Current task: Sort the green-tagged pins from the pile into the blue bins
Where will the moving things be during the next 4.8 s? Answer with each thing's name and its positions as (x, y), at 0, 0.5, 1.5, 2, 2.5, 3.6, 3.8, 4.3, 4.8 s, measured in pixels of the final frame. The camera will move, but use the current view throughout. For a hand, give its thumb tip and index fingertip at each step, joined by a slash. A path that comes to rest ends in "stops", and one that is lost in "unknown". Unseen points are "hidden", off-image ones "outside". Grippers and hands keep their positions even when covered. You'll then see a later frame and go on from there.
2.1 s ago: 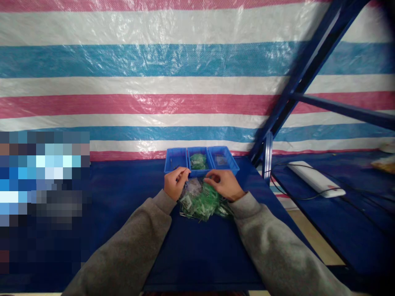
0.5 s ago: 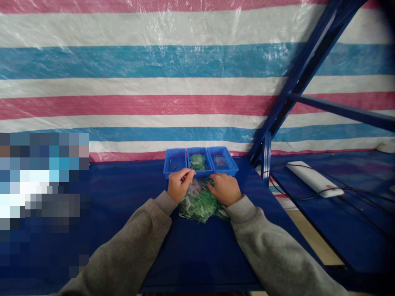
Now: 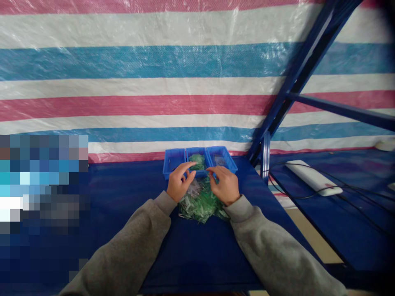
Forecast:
small green pin packet: (205, 176) (202, 171) (203, 174) (201, 172) (201, 169) (201, 171) (200, 172) (201, 167) (202, 169)
left hand: (195, 173)/(197, 168) (199, 174)/(198, 173) (200, 172)/(195, 179) (200, 173)/(199, 175) (200, 171)/(199, 165) (198, 171)/(195, 165) (198, 169)/(197, 169) (197, 169)/(195, 163) (199, 172)/(198, 170)
right hand: (212, 175)/(206, 171) (209, 172)/(206, 167) (211, 175)/(203, 168) (206, 175)/(204, 171) (206, 174)/(205, 173) (210, 172)/(205, 165) (207, 174)/(203, 171) (212, 172)/(207, 163) (207, 173)/(207, 167)

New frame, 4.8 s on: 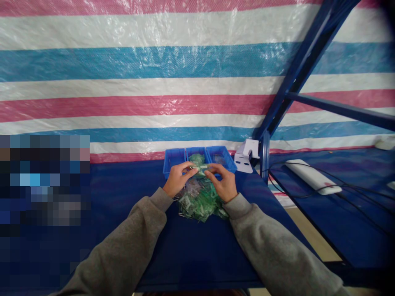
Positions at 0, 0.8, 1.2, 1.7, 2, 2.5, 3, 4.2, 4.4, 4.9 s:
left hand: (199, 171)/(198, 169) (201, 175)/(201, 170) (196, 168)/(194, 159) (198, 171)/(197, 171) (196, 167)/(196, 166) (200, 176)/(200, 172) (196, 166)/(198, 168) (197, 168)/(199, 169) (201, 174)/(200, 172) (196, 168)/(189, 161)

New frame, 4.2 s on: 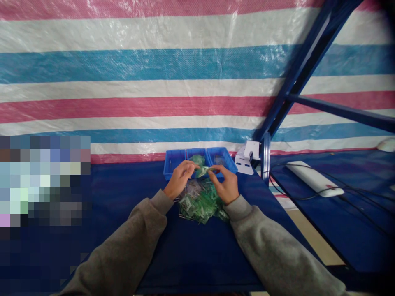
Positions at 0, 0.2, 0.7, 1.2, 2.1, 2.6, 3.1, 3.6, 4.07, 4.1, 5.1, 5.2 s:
small clear pin packet: hidden hidden hidden hidden hidden hidden hidden (196, 185) (202, 172) (202, 172) stops
left hand: (197, 169)/(200, 170) (202, 175)/(201, 173) (197, 169)/(190, 162) (200, 170)/(200, 173) (197, 170)/(196, 171) (187, 161)/(188, 168) (194, 169)/(192, 175) (193, 167)/(192, 173) (199, 175)/(200, 177) stops
right hand: (210, 173)/(208, 171) (208, 174)/(207, 174) (209, 175)/(205, 164) (209, 175)/(206, 173) (208, 174)/(206, 172) (207, 172)/(206, 171) (200, 183)/(195, 180) (200, 182)/(195, 180) (206, 173)/(206, 169) (206, 173)/(205, 170) (205, 174)/(204, 175) (205, 175)/(204, 175)

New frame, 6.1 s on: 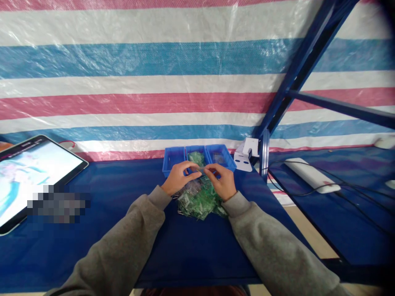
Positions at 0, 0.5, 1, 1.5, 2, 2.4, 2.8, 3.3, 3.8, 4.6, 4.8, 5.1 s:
left hand: (201, 172)/(200, 168) (199, 172)/(201, 171) (198, 170)/(198, 171) (198, 166)/(197, 168) (197, 168)/(194, 162) (201, 172)/(200, 171) (198, 167)/(197, 166) (200, 171)/(199, 172) (199, 169)/(199, 168) (199, 171)/(198, 170) (198, 169)/(196, 167) (198, 167)/(197, 165)

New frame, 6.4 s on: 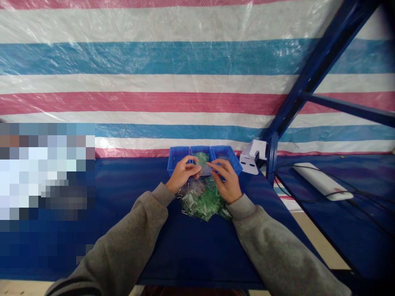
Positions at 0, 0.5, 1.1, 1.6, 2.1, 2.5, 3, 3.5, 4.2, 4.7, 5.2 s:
left hand: (202, 168)/(200, 163) (204, 170)/(202, 171) (205, 171)/(205, 171) (204, 167)/(202, 167) (203, 170)/(203, 166) (205, 170)/(203, 168) (204, 171)/(202, 167) (205, 170)/(203, 170) (194, 157)/(197, 162) (194, 158)/(195, 163) (188, 172)/(188, 174)
right hand: (214, 172)/(207, 165) (211, 172)/(209, 168) (211, 172)/(209, 172) (211, 173)/(206, 171) (212, 172)/(208, 165) (210, 173)/(207, 171) (212, 172)/(209, 166) (211, 172)/(208, 172) (214, 169)/(213, 169) (210, 173)/(212, 176) (189, 199)/(197, 197)

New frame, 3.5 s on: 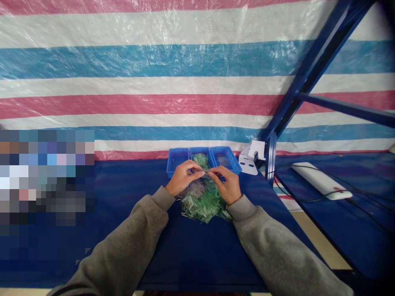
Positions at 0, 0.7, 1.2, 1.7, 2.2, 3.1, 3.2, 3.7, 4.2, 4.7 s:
small green pin packet: hidden hidden hidden (189, 203) (205, 167) (200, 169) (200, 169) (203, 167) (200, 175) (203, 169)
left hand: (204, 172)/(203, 171) (193, 159)/(196, 163) (193, 160)/(194, 165) (187, 174)/(187, 176) (202, 169)/(201, 168) (201, 172)/(197, 162) (200, 171)/(196, 161) (199, 166)/(201, 168) (198, 167)/(197, 175) (198, 166)/(200, 169)
right hand: (210, 174)/(207, 174) (213, 170)/(213, 170) (210, 175)/(212, 177) (189, 201)/(196, 200) (209, 171)/(211, 173) (204, 171)/(205, 170) (205, 171)/(205, 169) (209, 168)/(206, 167) (209, 173)/(202, 170) (206, 173)/(206, 174)

